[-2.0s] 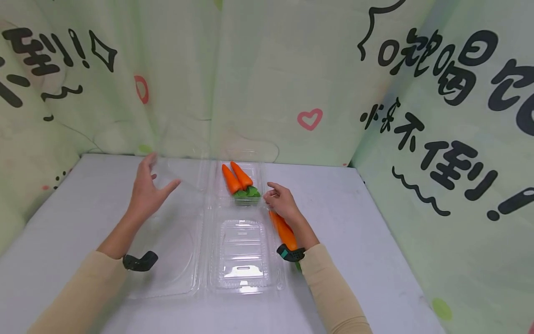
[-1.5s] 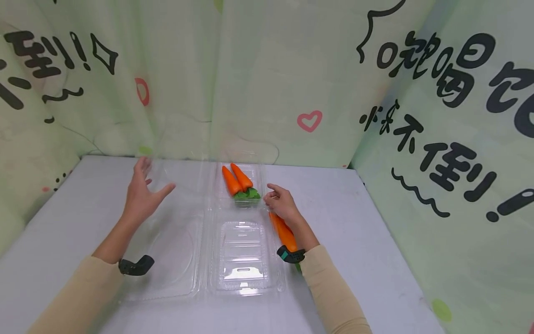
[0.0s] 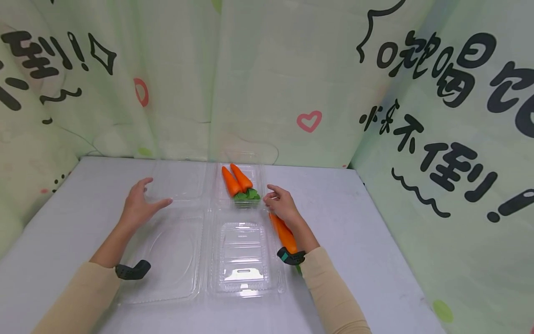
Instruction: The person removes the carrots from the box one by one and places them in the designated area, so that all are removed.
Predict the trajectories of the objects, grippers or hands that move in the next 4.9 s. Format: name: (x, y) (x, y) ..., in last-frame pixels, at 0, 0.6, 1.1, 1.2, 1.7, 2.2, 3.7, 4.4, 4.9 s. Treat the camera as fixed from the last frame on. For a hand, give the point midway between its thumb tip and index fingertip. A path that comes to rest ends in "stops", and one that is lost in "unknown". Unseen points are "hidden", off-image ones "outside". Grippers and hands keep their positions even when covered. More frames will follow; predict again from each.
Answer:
left hand: (170, 189) (172, 193) (175, 195) (176, 195) (182, 193) (190, 188) (209, 191) stops
right hand: (272, 191) (272, 190) (273, 190) (274, 190) (277, 187) (276, 183) (265, 180) stops

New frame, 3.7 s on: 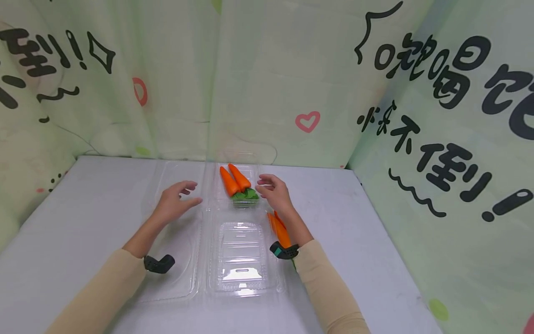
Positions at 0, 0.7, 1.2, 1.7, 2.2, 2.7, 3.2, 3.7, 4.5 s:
right hand: (264, 180) (262, 178) (260, 178) (258, 178) (257, 178) (255, 178) (253, 178) (250, 179) (248, 180)

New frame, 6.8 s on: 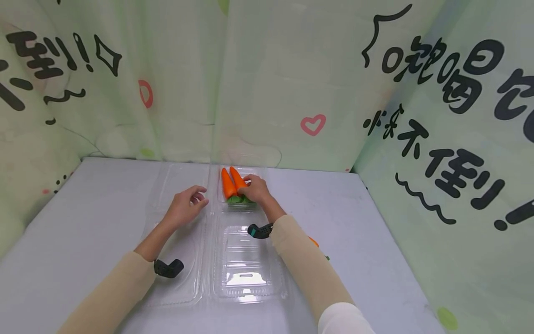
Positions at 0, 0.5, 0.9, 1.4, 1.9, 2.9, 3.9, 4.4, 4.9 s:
orange carrot with green leaves: (239, 183) (239, 181) (239, 177) (240, 175) (241, 175) (246, 175) (248, 174) (249, 175) (252, 176)
right hand: (249, 185) (249, 182) (248, 179) (251, 176) (252, 176) (257, 177) (260, 177) stops

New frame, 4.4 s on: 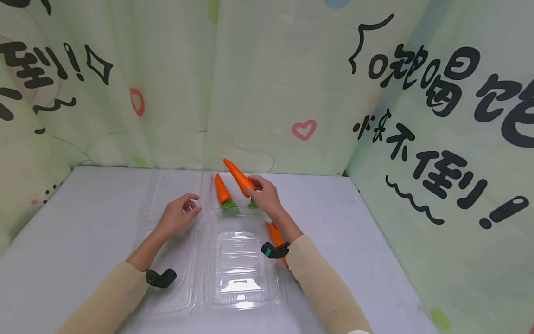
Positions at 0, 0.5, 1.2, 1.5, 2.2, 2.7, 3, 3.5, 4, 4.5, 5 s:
orange carrot with green leaves: (242, 180) (245, 181) (248, 181) (249, 182) (254, 184) (257, 185) (259, 186) (263, 189) (265, 190) (268, 192) (271, 193)
right hand: (254, 183) (257, 183) (260, 185) (262, 185) (267, 187) (270, 189) (272, 189) (276, 191) (278, 193) (280, 194) (283, 196)

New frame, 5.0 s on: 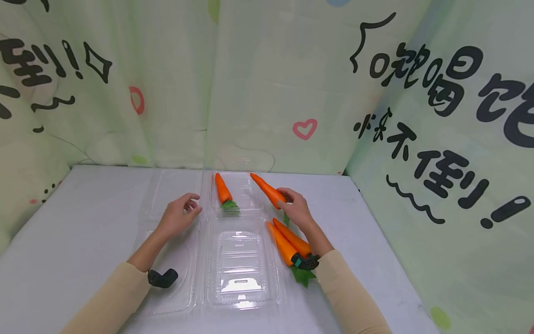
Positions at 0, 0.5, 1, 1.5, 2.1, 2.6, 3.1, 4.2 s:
orange carrot with green leaves: (271, 192) (273, 195) (275, 197) (278, 201) (280, 205) (281, 214) (281, 215) (286, 216)
right hand: (283, 196) (285, 197) (288, 200) (289, 204) (290, 207) (293, 212) (293, 210) (285, 195)

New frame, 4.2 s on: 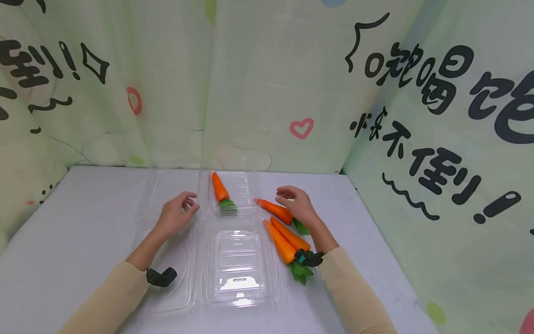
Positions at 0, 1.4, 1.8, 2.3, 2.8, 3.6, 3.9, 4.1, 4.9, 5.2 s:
right hand: (283, 193) (261, 189) (256, 189) (251, 190) (247, 189) (240, 190) (239, 190) (238, 190) (233, 190) (232, 190)

